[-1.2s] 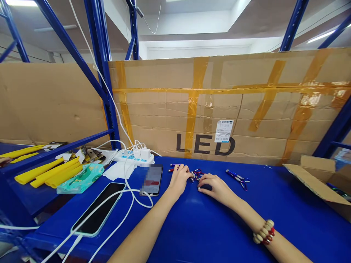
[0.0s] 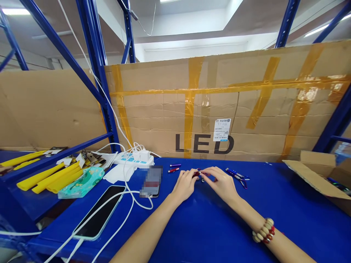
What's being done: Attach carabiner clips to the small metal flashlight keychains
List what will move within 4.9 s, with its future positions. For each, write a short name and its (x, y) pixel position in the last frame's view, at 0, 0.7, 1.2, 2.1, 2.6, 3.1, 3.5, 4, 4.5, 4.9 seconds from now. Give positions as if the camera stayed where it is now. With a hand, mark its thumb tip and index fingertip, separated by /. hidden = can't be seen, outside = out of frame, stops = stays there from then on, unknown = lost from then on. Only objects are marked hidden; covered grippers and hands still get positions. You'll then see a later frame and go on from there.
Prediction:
small red metal flashlight: (196, 175) (197, 175) (188, 169) (184, 172) (188, 174) (194, 177) (195, 177) (194, 176) (182, 168) (185, 170)
left hand: (197, 176)/(200, 175) (197, 178)/(200, 176) (189, 171)/(190, 168) (189, 173)/(189, 171) (192, 175)/(192, 174) (199, 181)/(199, 177) (199, 181)/(200, 176) (196, 177)/(199, 174) (183, 167)/(185, 168) (189, 175)/(187, 172)
right hand: (203, 173)/(200, 173) (201, 177)/(199, 177) (201, 178)/(198, 168) (198, 187)/(198, 187) (199, 189)/(200, 188) (203, 177)/(202, 176) (203, 177)/(199, 177) (204, 181)/(198, 176) (203, 185)/(197, 177) (202, 185)/(197, 178)

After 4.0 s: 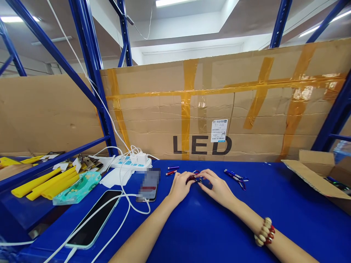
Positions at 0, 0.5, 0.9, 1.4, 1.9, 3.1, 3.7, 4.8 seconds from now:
small red metal flashlight: (191, 178) (179, 170) (182, 173) (185, 176) (185, 176) hidden (186, 178) (191, 181)
left hand: (194, 179)/(196, 177) (180, 170)/(183, 171) (186, 178)/(184, 174) (187, 181)/(187, 177) (187, 181)/(186, 177) (188, 181)/(187, 177) (189, 182)/(187, 177) (197, 189)/(194, 184)
right hand: (201, 183)/(196, 178) (201, 188)/(195, 180) (200, 188)/(194, 180) (200, 188)/(195, 181) (200, 188)/(195, 181) (201, 187)/(195, 181) (200, 185)/(195, 178) (198, 189)/(197, 190)

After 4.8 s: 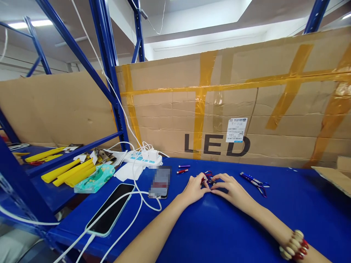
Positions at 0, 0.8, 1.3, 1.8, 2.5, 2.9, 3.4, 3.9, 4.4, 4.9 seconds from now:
small red metal flashlight: (203, 181) (201, 180) (202, 181) (202, 183) (202, 183) (203, 185) (203, 183) (203, 184) (202, 177) (198, 174)
left hand: (210, 191)/(207, 185) (204, 181)/(203, 181) (203, 180)/(202, 181) (205, 181)/(199, 185) (204, 185)/(202, 188) (205, 186)/(205, 189) (205, 185)/(205, 188) (203, 186)/(204, 187) (204, 180)/(203, 176) (201, 174)/(200, 174)
right hand: (212, 191)/(210, 191) (211, 189)/(212, 188) (212, 189)/(212, 189) (211, 188)/(211, 188) (206, 182)/(204, 182) (206, 183)/(205, 184) (205, 183)/(205, 184) (206, 183)/(202, 182) (219, 172)/(216, 164) (214, 185)/(215, 186)

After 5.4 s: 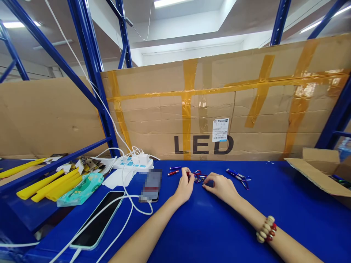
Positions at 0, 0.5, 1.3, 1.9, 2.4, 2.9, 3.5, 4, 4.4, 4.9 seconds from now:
small red metal flashlight: (189, 175) (189, 175) (196, 179) (199, 185) (201, 189) (200, 183) (200, 183) (200, 183) (202, 185) (201, 187)
small silver clip fitting: hidden hidden (200, 174) (204, 183) (205, 187) (205, 181) (204, 180) (205, 178) (206, 183) (205, 186)
left hand: (193, 173)/(191, 174) (191, 172)/(192, 176) (201, 180)/(204, 180) (204, 186)/(206, 188) (202, 190)/(202, 192) (205, 185)/(206, 183) (204, 183)/(207, 183) (203, 182)/(206, 183) (204, 185)/(207, 186) (203, 188)/(205, 189)
right hand: (205, 185)/(205, 186) (207, 185)/(206, 184) (201, 176)/(200, 175) (204, 182)/(205, 184) (204, 187)/(206, 191) (204, 180)/(206, 184) (204, 179)/(207, 182) (204, 177)/(205, 182) (205, 183)/(208, 185) (203, 185)/(208, 190)

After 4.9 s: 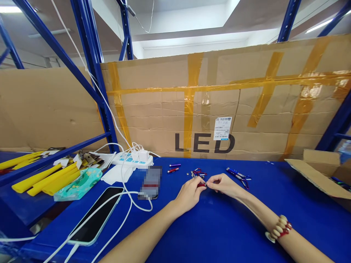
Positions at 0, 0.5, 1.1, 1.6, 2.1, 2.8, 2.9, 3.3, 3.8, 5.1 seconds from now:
small red metal flashlight: (201, 185) (200, 182) (199, 178) (198, 177) (199, 183) (198, 182) (199, 183) (199, 182) (197, 182) (200, 181)
small silver clip fitting: (206, 184) (205, 181) (204, 176) (202, 176) (202, 183) (203, 182) (203, 182) (203, 181) stops
left hand: (204, 186)/(205, 187) (204, 184)/(205, 184) (201, 179)/(203, 178) (200, 179)/(203, 178) (201, 184)/(203, 185) (202, 184)/(203, 187) (202, 184)/(203, 187) (202, 184)/(202, 185) (203, 182)/(205, 180) (203, 182)/(206, 181)
right hand: (204, 183)/(209, 188) (205, 179)/(208, 187) (206, 178)/(205, 175) (204, 179)/(202, 177) (203, 182)/(203, 183) (204, 182)/(205, 184) (204, 182)/(205, 183) (203, 181)/(204, 184) (205, 178)/(206, 183) (208, 178)/(205, 179)

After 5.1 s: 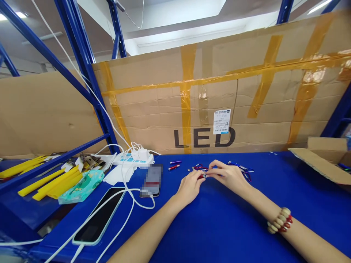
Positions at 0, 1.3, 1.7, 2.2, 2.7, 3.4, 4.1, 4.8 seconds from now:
left hand: (203, 178)/(206, 177) (205, 186)/(205, 183) (205, 181)/(207, 180) stops
right hand: (208, 173)/(206, 174) (208, 179)/(207, 180) (208, 175)/(208, 178) stops

